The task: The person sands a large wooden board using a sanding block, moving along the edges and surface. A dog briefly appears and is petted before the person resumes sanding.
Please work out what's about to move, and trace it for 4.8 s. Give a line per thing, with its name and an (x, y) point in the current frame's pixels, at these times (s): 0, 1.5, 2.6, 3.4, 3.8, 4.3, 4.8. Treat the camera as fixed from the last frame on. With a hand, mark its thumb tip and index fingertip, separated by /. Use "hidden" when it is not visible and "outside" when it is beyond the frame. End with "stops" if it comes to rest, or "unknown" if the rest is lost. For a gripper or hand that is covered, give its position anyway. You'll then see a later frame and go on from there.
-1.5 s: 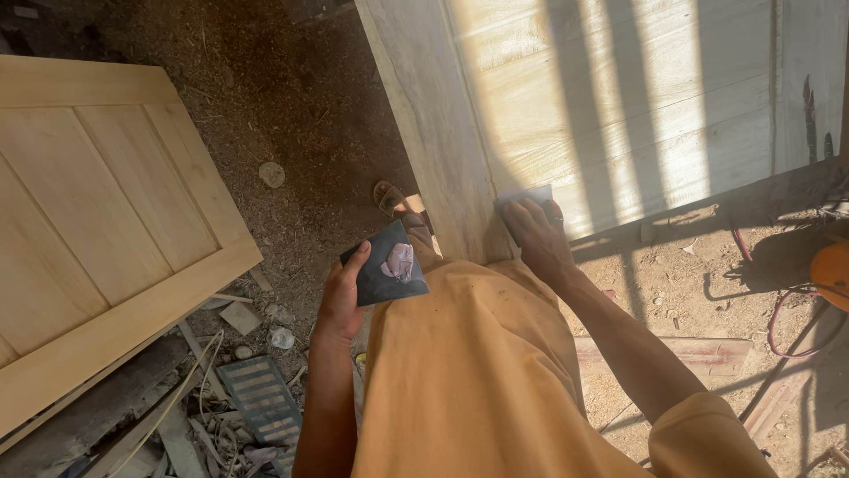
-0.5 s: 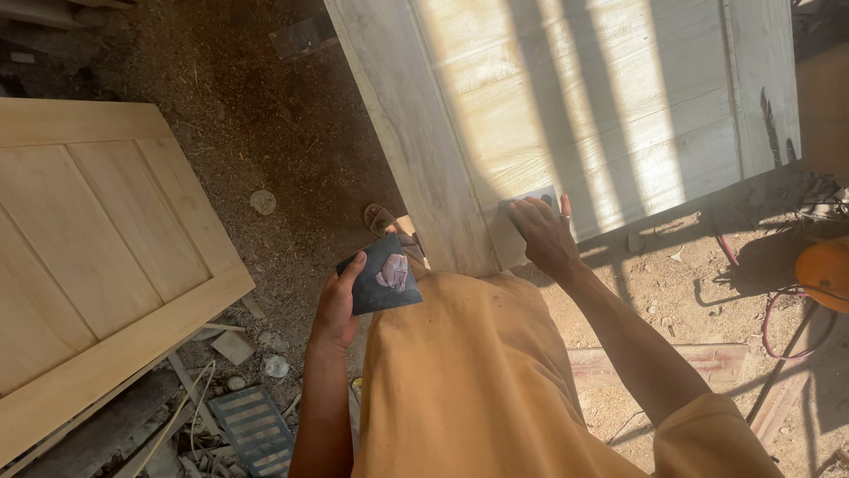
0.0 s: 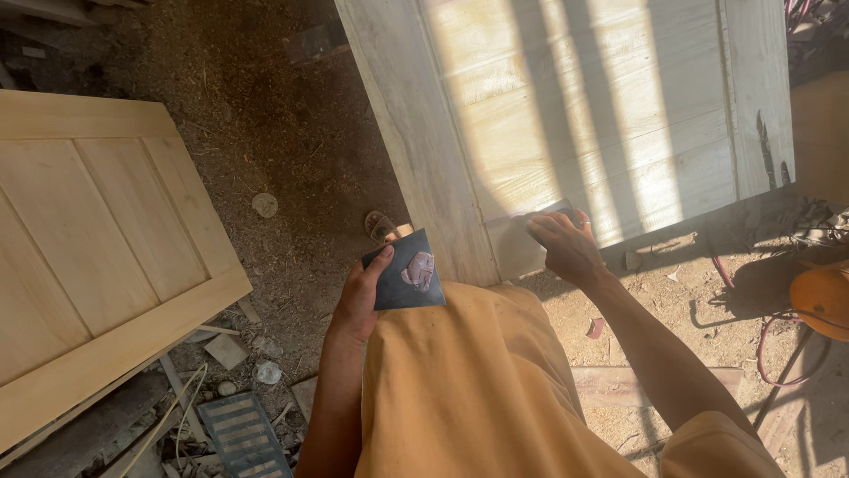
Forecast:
dark metal plate with pink putty: (406, 272) (360, 268) (386, 271) (413, 282) (419, 282) (415, 291) (415, 297)
plain metal scraper blade: (547, 220) (521, 225) (550, 211) (611, 187) (632, 175) (666, 166) (680, 152)
left hand: (386, 246)/(400, 242) (334, 243)/(354, 235) (361, 254)/(375, 249) (394, 261)/(404, 257) (402, 262)/(409, 261) (395, 271)/(401, 268) (400, 278)/(405, 276)
right hand: (555, 234)/(530, 215) (523, 231)/(503, 214) (557, 228)/(534, 207) (617, 202)/(593, 181) (641, 200)/(615, 172) (659, 190)/(642, 171) (681, 188)/(662, 161)

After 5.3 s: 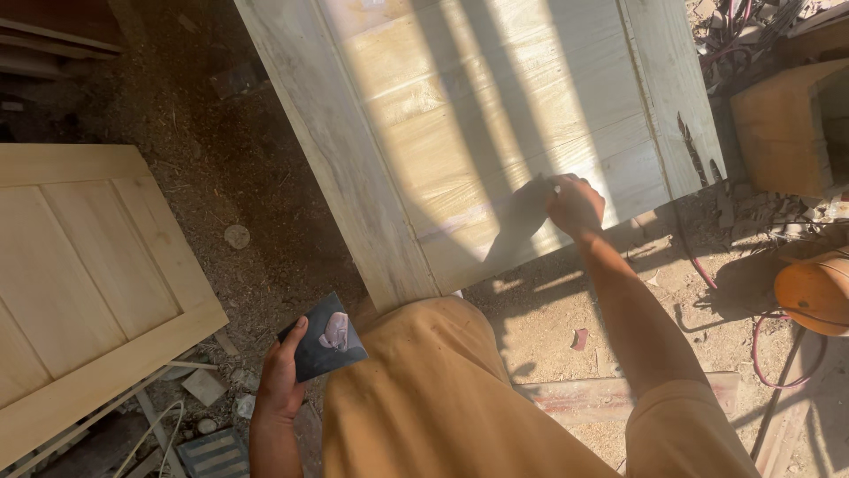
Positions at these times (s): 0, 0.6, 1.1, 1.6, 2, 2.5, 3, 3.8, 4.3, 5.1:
dark metal plate with pink putty: (324, 339) (326, 319) (414, 285) (450, 282) (464, 301) (471, 292) (474, 278) (472, 294) (469, 302) (479, 299)
plain metal scraper blade: (564, 189) (443, 236) (624, 165) (622, 167) (646, 168) (655, 156) (651, 152) (659, 143) (658, 150) (677, 166)
left hand: (299, 315)/(315, 309) (300, 310)/(319, 303) (390, 277)/(397, 271) (427, 265)/(424, 258) (442, 284)/(442, 278) (453, 277)/(451, 272) (457, 269)/(456, 265) (452, 275)/(453, 273) (450, 278)/(452, 277) (461, 278)/(460, 275)
right hand: (549, 189)/(550, 181) (442, 240)/(438, 234) (622, 183)/(599, 169) (628, 193)/(604, 170) (646, 184)/(624, 171) (664, 180)/(640, 155) (653, 180)/(635, 152) (653, 159)/(641, 141) (656, 177)/(641, 152) (679, 154)/(679, 160)

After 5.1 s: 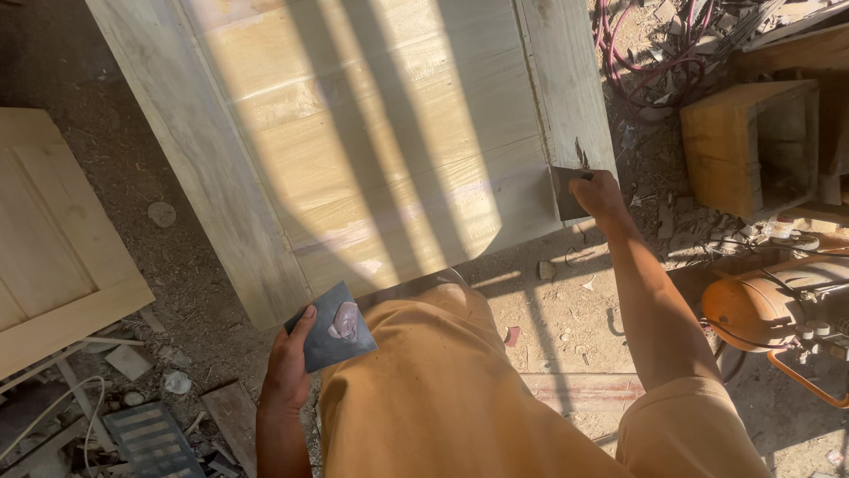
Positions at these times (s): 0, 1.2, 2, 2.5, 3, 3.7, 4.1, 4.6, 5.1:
dark metal plate with pink putty: (332, 328) (399, 292) (312, 325) (325, 320) (336, 321) (354, 296) (316, 310) (444, 323) (348, 302)
plain metal scraper blade: (573, 193) (467, 266) (517, 198) (521, 203) (503, 212) (395, 283) (378, 279) (435, 233) (502, 250)
left hand: (308, 308)/(319, 300) (387, 262)/(408, 269) (283, 305)/(304, 293) (298, 302)/(317, 291) (308, 305)/(324, 294) (315, 283)/(338, 262) (261, 309)/(282, 270) (407, 299)/(434, 285) (312, 281)/(343, 266)
right hand: (575, 181)/(576, 187) (499, 301)/(444, 297) (520, 211)/(505, 190) (528, 217)/(509, 202) (513, 232)/(493, 202) (414, 314)/(387, 302) (404, 311)/(352, 309) (464, 205)/(418, 223) (514, 246)/(518, 241)

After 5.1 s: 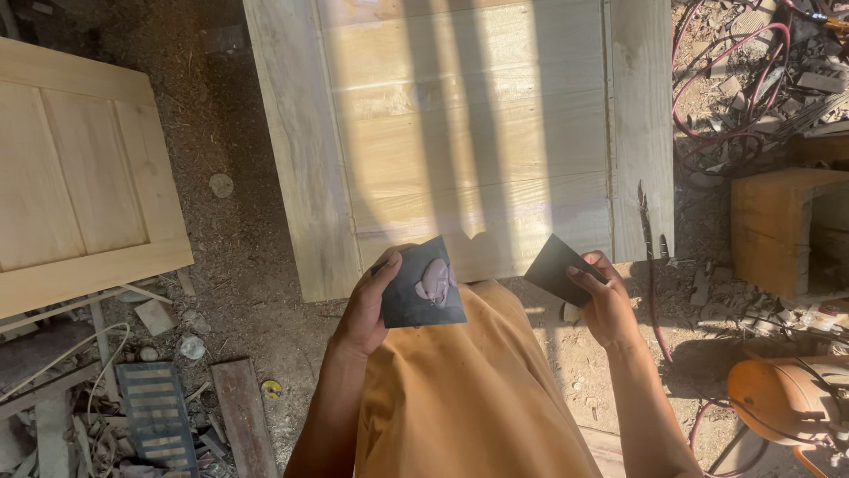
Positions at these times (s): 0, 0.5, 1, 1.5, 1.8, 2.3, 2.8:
dark metal plate with pink putty: (422, 284) (454, 285) (349, 261) (380, 265) (361, 265) (370, 260) (360, 274)
plain metal scraper blade: (562, 271) (532, 262) (572, 184) (556, 177) (559, 108) (543, 122) (547, 100)
left hand: (396, 257)/(422, 251) (450, 243)/(474, 251) (316, 238)/(339, 228) (357, 240)/(378, 235) (333, 246)/(352, 239) (345, 237)/(365, 234) (334, 250)/(354, 243)
right hand: (576, 269)/(579, 266) (577, 299)/(509, 287) (569, 203)/(551, 180) (557, 184)/(541, 174) (561, 127)/(545, 109) (560, 132)/(529, 124) (559, 104)/(540, 93)

